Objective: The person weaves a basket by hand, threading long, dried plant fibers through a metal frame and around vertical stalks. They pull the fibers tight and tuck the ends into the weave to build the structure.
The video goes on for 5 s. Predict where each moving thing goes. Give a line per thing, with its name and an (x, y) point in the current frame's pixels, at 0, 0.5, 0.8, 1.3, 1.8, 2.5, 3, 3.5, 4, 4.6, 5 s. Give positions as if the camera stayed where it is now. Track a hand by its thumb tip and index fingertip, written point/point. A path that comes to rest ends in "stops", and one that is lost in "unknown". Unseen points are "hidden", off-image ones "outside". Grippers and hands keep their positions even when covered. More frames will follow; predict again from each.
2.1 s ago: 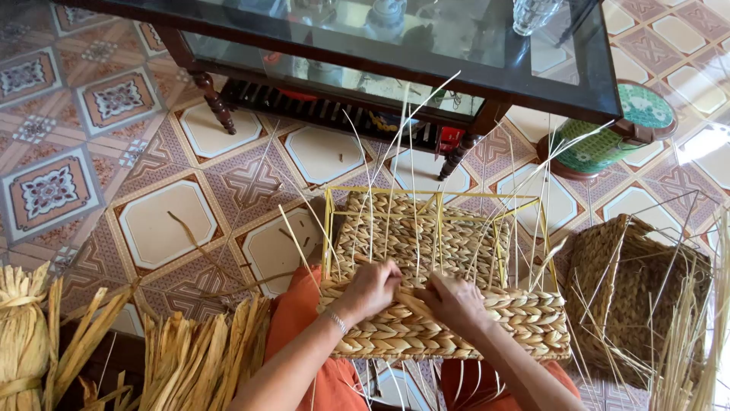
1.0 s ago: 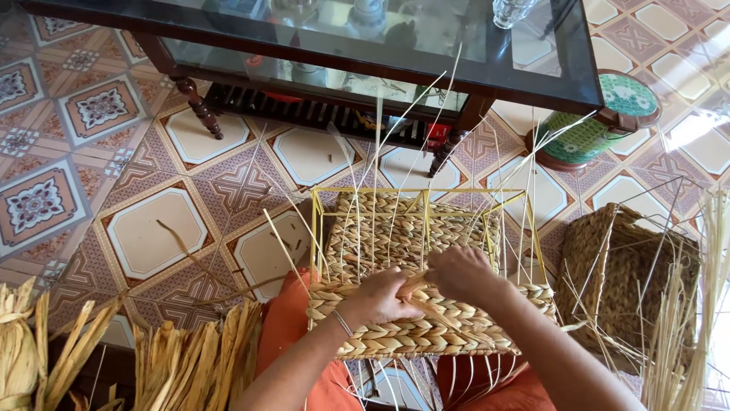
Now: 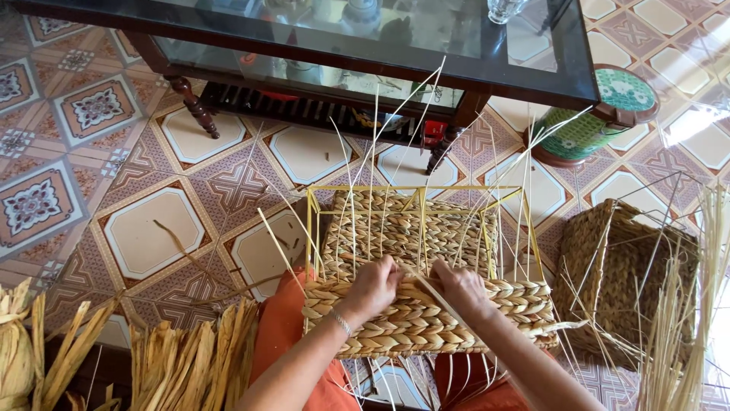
short dried fiber strand: (420, 281) (505, 321) (508, 294) (443, 275) (499, 283) (453, 298) (455, 293) (488, 296) (514, 288) (520, 289) (515, 259)
long dried fiber strand: hidden hidden hidden hidden hidden hidden (224, 376) (353, 359) (584, 349) (571, 307) (566, 300)
left hand: (403, 273)/(396, 278) (403, 262)/(406, 264) (403, 273)/(411, 278) (424, 277)/(411, 286) (405, 286)/(404, 283) (322, 294)/(319, 289) (226, 342)/(221, 345) (375, 322)/(377, 320) (411, 274)/(405, 264) (407, 293)/(405, 286) (414, 296)/(407, 292)
right hand: (420, 280)/(438, 281) (429, 299)/(433, 291) (451, 294)/(460, 301) (444, 272)/(456, 278) (421, 274)/(438, 276) (456, 293)/(476, 295) (462, 291)/(483, 292) (398, 304)/(385, 290) (718, 261)/(721, 242) (422, 281)/(435, 287) (417, 275)/(430, 276)

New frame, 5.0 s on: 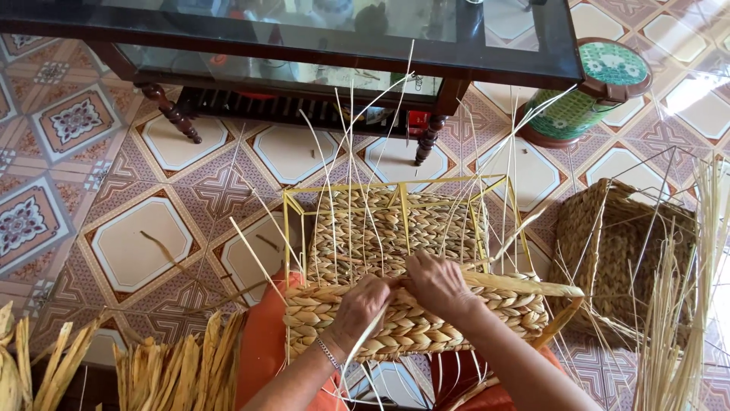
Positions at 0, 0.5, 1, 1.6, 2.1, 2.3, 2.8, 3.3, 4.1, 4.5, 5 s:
short dried fiber strand: (502, 249) (520, 282) (521, 278) hidden hidden hidden hidden hidden hidden hidden hidden
long dried fiber strand: (553, 290) (566, 318) (555, 292) (552, 288) (555, 296) (553, 302) (571, 337) (578, 278) (543, 297) (560, 304) (530, 326)
left hand: (397, 294)/(389, 291) (395, 268)/(389, 244) (408, 282)/(411, 280) (408, 275)/(413, 273) (421, 259)/(404, 274) (416, 264)/(408, 270) (409, 258)/(411, 254) (431, 279)/(425, 279) (447, 283)/(428, 286) (433, 279)/(426, 273) (428, 262)/(419, 261)
right hand: (403, 271)/(417, 271) (429, 311)/(415, 287) (433, 266)/(429, 264) (422, 264)/(430, 261) (432, 278)/(453, 280) (436, 285)/(454, 297) (477, 311)/(482, 303) (489, 274)/(488, 276) (488, 252)/(519, 261) (441, 270)/(449, 265) (455, 297)/(458, 278)

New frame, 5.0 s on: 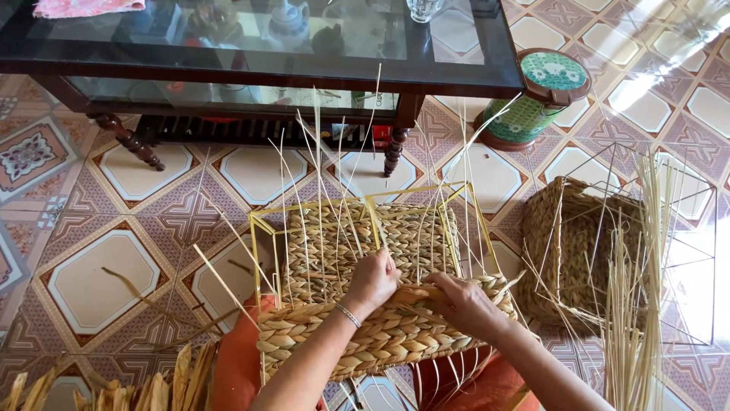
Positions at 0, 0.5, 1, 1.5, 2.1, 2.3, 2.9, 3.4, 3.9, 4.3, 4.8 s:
long dried fiber strand: (502, 323) (514, 322) (508, 347) (514, 334) (474, 323) (447, 312) (464, 328) (473, 335) (441, 360) (441, 360) (448, 365)
left hand: (400, 270)/(390, 270) (399, 299)/(407, 292) (407, 285)/(407, 281) (412, 272)/(403, 270) (417, 280)/(412, 279) (415, 289)/(409, 286) (403, 264)/(401, 240) (396, 262)/(395, 252) (244, 298)/(241, 302) (251, 260)/(246, 262) (398, 286)/(395, 277)
right hand: (428, 303)/(429, 283) (424, 288)/(421, 280) (429, 282)/(417, 262) (422, 288)/(420, 283) (427, 268)/(428, 265) (417, 287)/(424, 283) (447, 290)/(453, 298) (473, 295)/(492, 294) (464, 291)/(478, 301) (466, 321)/(476, 336) (438, 303)/(449, 288)

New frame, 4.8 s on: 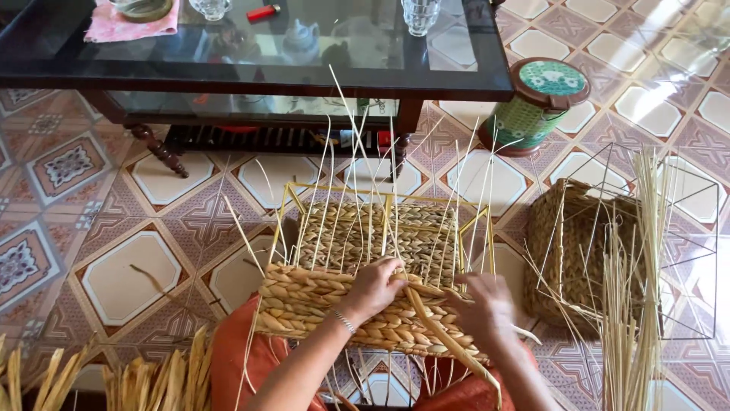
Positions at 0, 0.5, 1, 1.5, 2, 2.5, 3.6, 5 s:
woven basket on yellow metal frame: (379, 272) (382, 273) (387, 276) (395, 268) (382, 268) (383, 275) stops
long dried fiber strand: (454, 346) (436, 335) (433, 328) (430, 324) (411, 315) (454, 354) (445, 346) (516, 247)
long dried fiber strand: hidden hidden hidden outside (219, 386) (545, 303) (537, 317) (486, 322)
left hand: (408, 278)/(405, 270) (415, 275)/(411, 274) (422, 270)/(418, 258) (211, 327)/(213, 327) (250, 316)/(254, 313) (413, 278)/(409, 276) (404, 284)/(407, 286) (424, 294)/(420, 292)
right hand: (446, 293)/(458, 280) (419, 284)/(424, 285) (432, 287)/(434, 284) (432, 283)/(437, 287) (419, 283)/(426, 274) (553, 299)/(555, 280) (422, 289)/(433, 290) (453, 252)/(457, 249)

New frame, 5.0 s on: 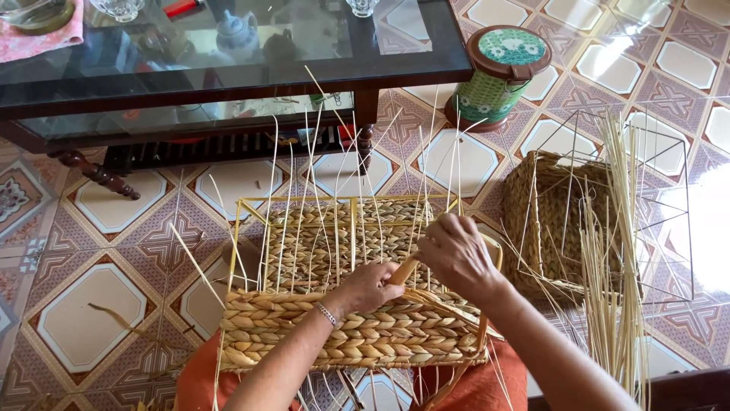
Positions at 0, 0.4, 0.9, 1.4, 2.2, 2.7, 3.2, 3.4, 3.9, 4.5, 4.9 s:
long dried fiber strand: (479, 240) (459, 214) (464, 222) (466, 254) (485, 269) (511, 274) (478, 311) (508, 317) (513, 316) (512, 287) (463, 329)
long dried fiber strand: (462, 314) (493, 326) (492, 317) (470, 316) (467, 321) (441, 322) (472, 345) (474, 341) (455, 320) (442, 295) (430, 273)
left hand: (396, 294)/(393, 291) (394, 276)/(391, 279) (392, 272)/(388, 273) (409, 295)/(404, 270) (398, 271)/(397, 274) (382, 283)/(391, 289) (390, 271)/(392, 266) (388, 255)/(389, 266) (395, 280)/(397, 267) (402, 282)/(407, 289) (423, 319)/(408, 300)
right hand: (417, 250)/(421, 246) (404, 283)/(407, 280) (408, 285)/(406, 284) (461, 254)/(466, 244) (485, 272)/(488, 270) (407, 278)/(426, 275) (459, 308)/(466, 315) (520, 324)/(527, 334) (456, 327)/(456, 306) (452, 286)/(458, 289) (441, 263)/(453, 265)

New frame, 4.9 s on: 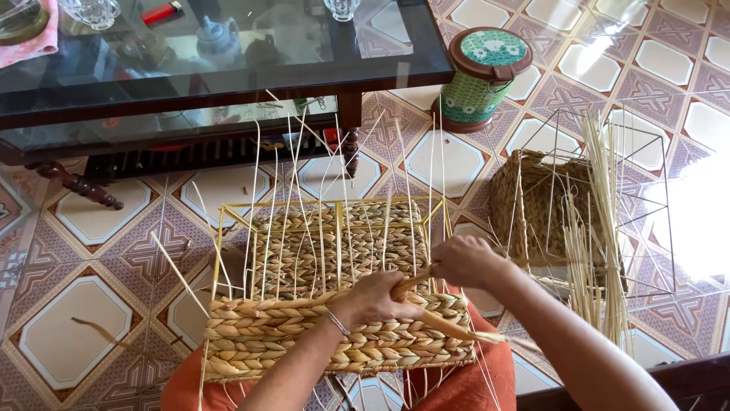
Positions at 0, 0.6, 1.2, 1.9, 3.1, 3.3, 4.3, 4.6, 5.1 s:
long dried fiber strand: (456, 331) (441, 316) (508, 323) (513, 222) (519, 217) (520, 219) (529, 232) (533, 258) (539, 245)
long dried fiber strand: (422, 275) (505, 277) (433, 310) (462, 329) (501, 349) (501, 350) (444, 327) (461, 361) (441, 309)
left hand: (416, 322)/(400, 303) (394, 286)/(394, 294) (398, 272)/(403, 252) (409, 303)/(412, 301) (415, 279)/(412, 279) (417, 282)/(412, 284) (404, 296)/(403, 287) (410, 273)/(404, 270) (407, 280)/(418, 282)
right hand: (432, 265)/(444, 267) (404, 288)/(421, 286) (432, 324)/(443, 305) (441, 257)/(439, 251) (426, 291)/(431, 285) (424, 288)/(428, 284) (417, 289)/(425, 287) (441, 299)/(450, 312) (455, 322)/(459, 305)

